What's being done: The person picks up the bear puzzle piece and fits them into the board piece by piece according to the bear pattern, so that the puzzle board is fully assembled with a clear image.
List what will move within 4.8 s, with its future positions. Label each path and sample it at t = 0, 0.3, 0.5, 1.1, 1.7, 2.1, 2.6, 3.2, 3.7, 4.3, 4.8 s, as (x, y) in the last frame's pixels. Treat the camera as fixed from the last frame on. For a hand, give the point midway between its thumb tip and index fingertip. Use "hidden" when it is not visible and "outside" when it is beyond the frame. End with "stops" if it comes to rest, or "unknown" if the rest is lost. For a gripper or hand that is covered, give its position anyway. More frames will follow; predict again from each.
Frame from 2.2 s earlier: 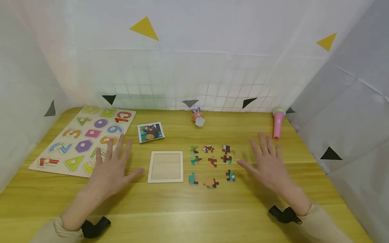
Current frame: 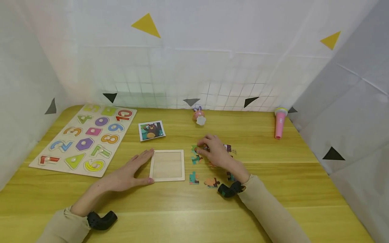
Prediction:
light green corner puzzle piece: (195, 148) (195, 147) (195, 146) (187, 147) (161, 148) (158, 155) (158, 157) stops
right hand: (201, 149) (202, 147) (202, 146) (193, 147) (167, 148) (164, 154) (164, 157) (164, 156) (165, 155) (165, 155) (168, 154)

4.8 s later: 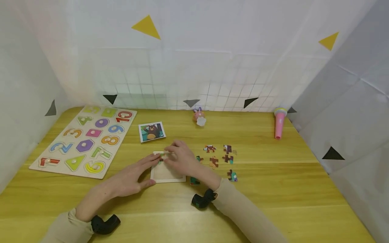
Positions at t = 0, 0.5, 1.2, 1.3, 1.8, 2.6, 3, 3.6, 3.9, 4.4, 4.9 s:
brown bear face puzzle piece: (210, 148) (210, 148) (210, 148) (210, 148) (210, 149) (209, 149) (209, 149) (210, 147) (210, 147) (205, 146) (186, 148)
right hand: (168, 155) (190, 151) (216, 147) (217, 147) (215, 148) (215, 150) (215, 150) (216, 147) (215, 146) (211, 148) (192, 150)

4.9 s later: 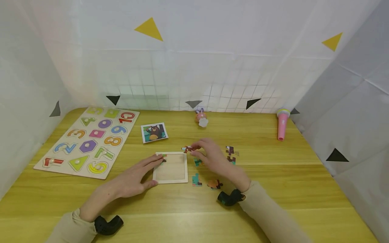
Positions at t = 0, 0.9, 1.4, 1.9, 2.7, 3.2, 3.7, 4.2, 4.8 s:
brown bear face puzzle piece: (188, 149) (168, 155) (168, 157) (169, 157) (170, 158) stops
right hand: (194, 151) (173, 155) (176, 157) stops

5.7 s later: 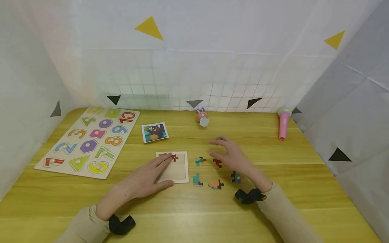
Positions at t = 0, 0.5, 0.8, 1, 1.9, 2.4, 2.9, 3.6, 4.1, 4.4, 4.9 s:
dark purple corner puzzle piece: (231, 149) (231, 149) (231, 149) (231, 149) (231, 149) (231, 146) (219, 147) (182, 150) (179, 157) stops
right hand: (213, 148) (233, 148) (237, 148) (237, 149) (237, 150) (236, 146) (224, 148) (188, 151) (184, 157) stops

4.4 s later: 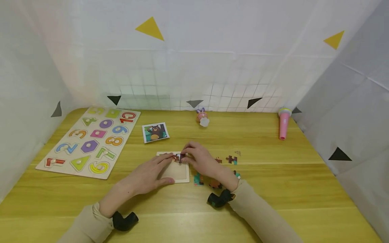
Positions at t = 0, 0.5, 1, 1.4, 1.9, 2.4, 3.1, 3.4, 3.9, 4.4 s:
right hand: (185, 158) (185, 158) (185, 158) (185, 158) (185, 158) (185, 158) (186, 159) (187, 158) (203, 155) (206, 161)

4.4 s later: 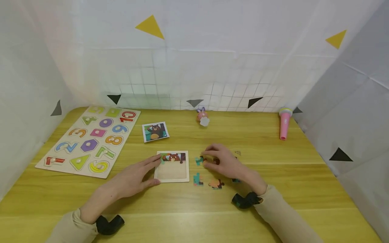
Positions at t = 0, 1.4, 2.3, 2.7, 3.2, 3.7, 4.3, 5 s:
teal and brown edge puzzle piece: (200, 161) (192, 160) (164, 166) stops
right hand: (206, 160) (199, 160) (170, 165) (169, 166) (168, 166) (172, 164) (179, 156) (179, 156)

